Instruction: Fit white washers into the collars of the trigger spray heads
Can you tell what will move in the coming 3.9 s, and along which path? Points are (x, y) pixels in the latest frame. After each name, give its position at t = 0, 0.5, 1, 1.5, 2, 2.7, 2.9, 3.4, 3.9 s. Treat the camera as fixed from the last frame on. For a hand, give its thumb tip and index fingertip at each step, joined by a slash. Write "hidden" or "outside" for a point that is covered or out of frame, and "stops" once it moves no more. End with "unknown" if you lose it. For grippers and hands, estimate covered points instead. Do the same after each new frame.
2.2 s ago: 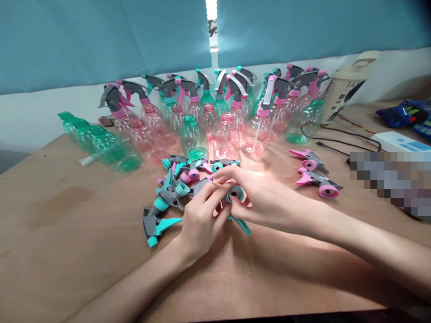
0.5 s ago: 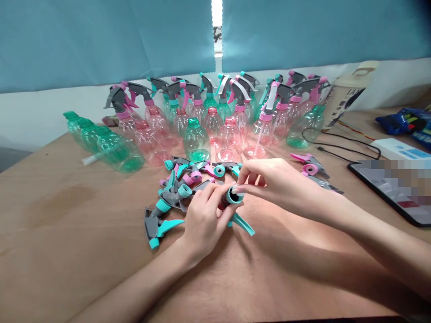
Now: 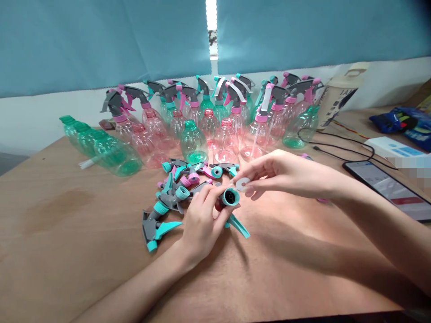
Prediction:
teal and grey trigger spray head: (229, 209) (230, 210) (231, 211) (231, 212) (232, 213) (232, 211) (232, 214) (233, 212) (234, 217)
white ring washer: (242, 184) (239, 181) (235, 198) (233, 198) (235, 201) (233, 199) (232, 200) (234, 199) (236, 203)
right hand: (245, 190)/(233, 189) (234, 182)/(242, 195) (227, 196)/(251, 203) (229, 187)/(244, 195) (247, 195)/(243, 202) (245, 197)/(242, 202) (240, 198)/(237, 205) (249, 198)/(250, 207) (244, 197)/(242, 198)

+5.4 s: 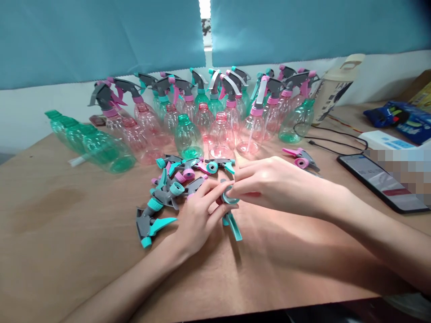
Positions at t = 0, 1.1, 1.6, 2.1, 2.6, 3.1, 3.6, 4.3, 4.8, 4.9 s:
teal and grey trigger spray head: (228, 208) (256, 204) (304, 139) (309, 163) (309, 163) (309, 163) (309, 163) (309, 163) hidden hidden
white ring washer: (229, 194) (241, 189) hidden hidden hidden hidden hidden hidden hidden hidden
teal and grey trigger spray head: (222, 165) (222, 165) (222, 165) (222, 165) (222, 165) (222, 165) (220, 164) (241, 173) (251, 202) (249, 202)
white ring washer: hidden hidden hidden hidden hidden hidden hidden (244, 162) (247, 192) (244, 192)
left hand: (232, 203)/(239, 185) (248, 197)/(246, 181) (296, 141)/(290, 143) (221, 160)/(223, 161) (194, 181)/(208, 183) (204, 196)/(215, 195) (214, 168)/(214, 163) (250, 170)/(251, 148) (250, 199)/(250, 184) (248, 199)/(248, 186)
right hand: (236, 193)/(238, 203) (286, 172)/(266, 160) (309, 142)/(293, 135) (292, 160)/(278, 146) (286, 167)/(290, 164) (288, 155)/(288, 147) (280, 169)/(279, 167) (288, 183)/(255, 161) (272, 221)/(262, 205) (269, 215)/(262, 203)

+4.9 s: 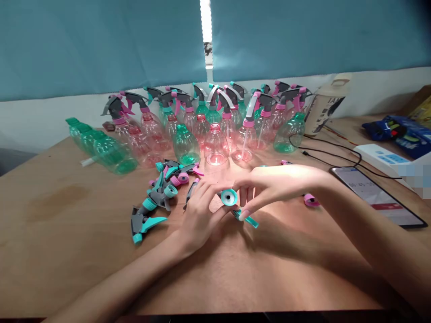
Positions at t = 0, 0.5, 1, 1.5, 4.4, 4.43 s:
teal and grey trigger spray head: (232, 207) (231, 216) (227, 216) (223, 213) (218, 206) (218, 206)
left hand: (232, 204)/(231, 192) (231, 207)/(230, 195) (231, 210)/(230, 202) (226, 202)/(224, 196) (222, 202)/(223, 194) (222, 202)/(223, 194)
right hand: (242, 219)/(242, 209) (235, 198)/(239, 199) (238, 196)/(238, 202) (228, 199)/(231, 197) (228, 195)/(222, 192) (228, 195)/(221, 191)

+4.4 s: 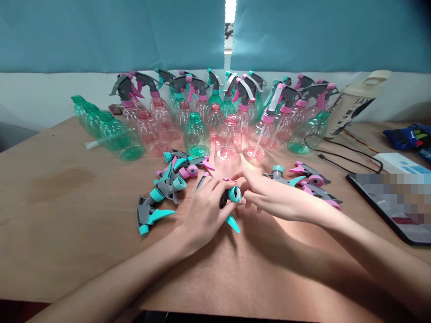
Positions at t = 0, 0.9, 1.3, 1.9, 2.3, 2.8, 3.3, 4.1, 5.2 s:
white ring washer: (238, 193) (241, 195) (244, 185) (242, 196) (241, 196) (240, 195) (239, 194) (240, 196) (238, 191)
left hand: (235, 199)/(237, 190) (236, 199)/(240, 190) (241, 199)/(241, 188) (243, 203)/(246, 190) (242, 202)/(245, 190) (243, 203)/(243, 192) (242, 203)/(243, 191) (244, 205)/(243, 194) (245, 201)/(243, 183)
right hand: (244, 192)/(236, 187) (240, 199)/(250, 202) (247, 190)/(258, 198) (244, 187)/(256, 189) (247, 192)/(255, 191) (249, 191)/(245, 196) (247, 196)/(248, 201) (247, 194)/(244, 200) (245, 190)/(247, 195)

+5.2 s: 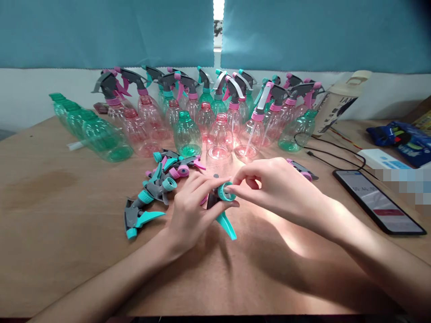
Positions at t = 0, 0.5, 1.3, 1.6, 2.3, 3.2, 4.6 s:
teal and grey trigger spray head: (222, 203) (223, 206) (252, 192) (290, 152) (286, 167) stops
white ring washer: (228, 191) (228, 194) (254, 182) hidden hidden hidden hidden
teal and grey trigger spray head: (135, 216) (135, 216) (135, 216) (135, 216) (135, 216) (135, 216) (127, 230)
left hand: (234, 200)/(232, 183) (235, 202)/(230, 184) (262, 190)/(261, 173) (302, 152)/(287, 151) (293, 173)/(276, 163) (191, 195)/(197, 193) (144, 212)/(136, 217)
right hand: (234, 189)/(236, 194) (237, 193)/(230, 198) (297, 148)/(289, 145) (312, 145)/(306, 135) (311, 147)/(307, 134) (287, 174)/(277, 158) (274, 194)/(276, 198)

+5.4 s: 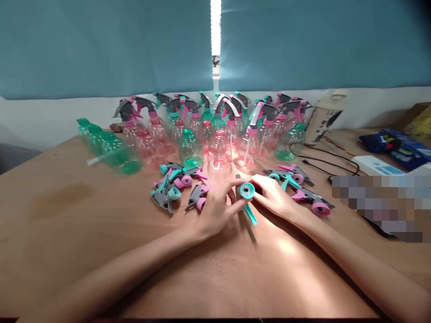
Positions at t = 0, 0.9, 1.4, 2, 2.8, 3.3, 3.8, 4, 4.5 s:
teal and grey trigger spray head: (246, 199) (238, 197) (240, 199) (238, 197) (237, 198) (244, 202) stops
left hand: (248, 199)/(248, 184) (238, 194)/(240, 181) (238, 197)/(243, 182) (239, 195)/(241, 182) (237, 194)/(239, 183) (238, 197)/(250, 186) (240, 197)/(255, 185) (241, 197)/(253, 184) (241, 196)/(253, 182)
right hand: (247, 190)/(246, 192) (254, 184)/(256, 178) (245, 198)/(246, 191) (234, 205)/(240, 187) (230, 215)/(234, 187) (247, 199)/(245, 171) (244, 196)/(245, 175) (243, 197)/(242, 173) (242, 195)/(243, 178)

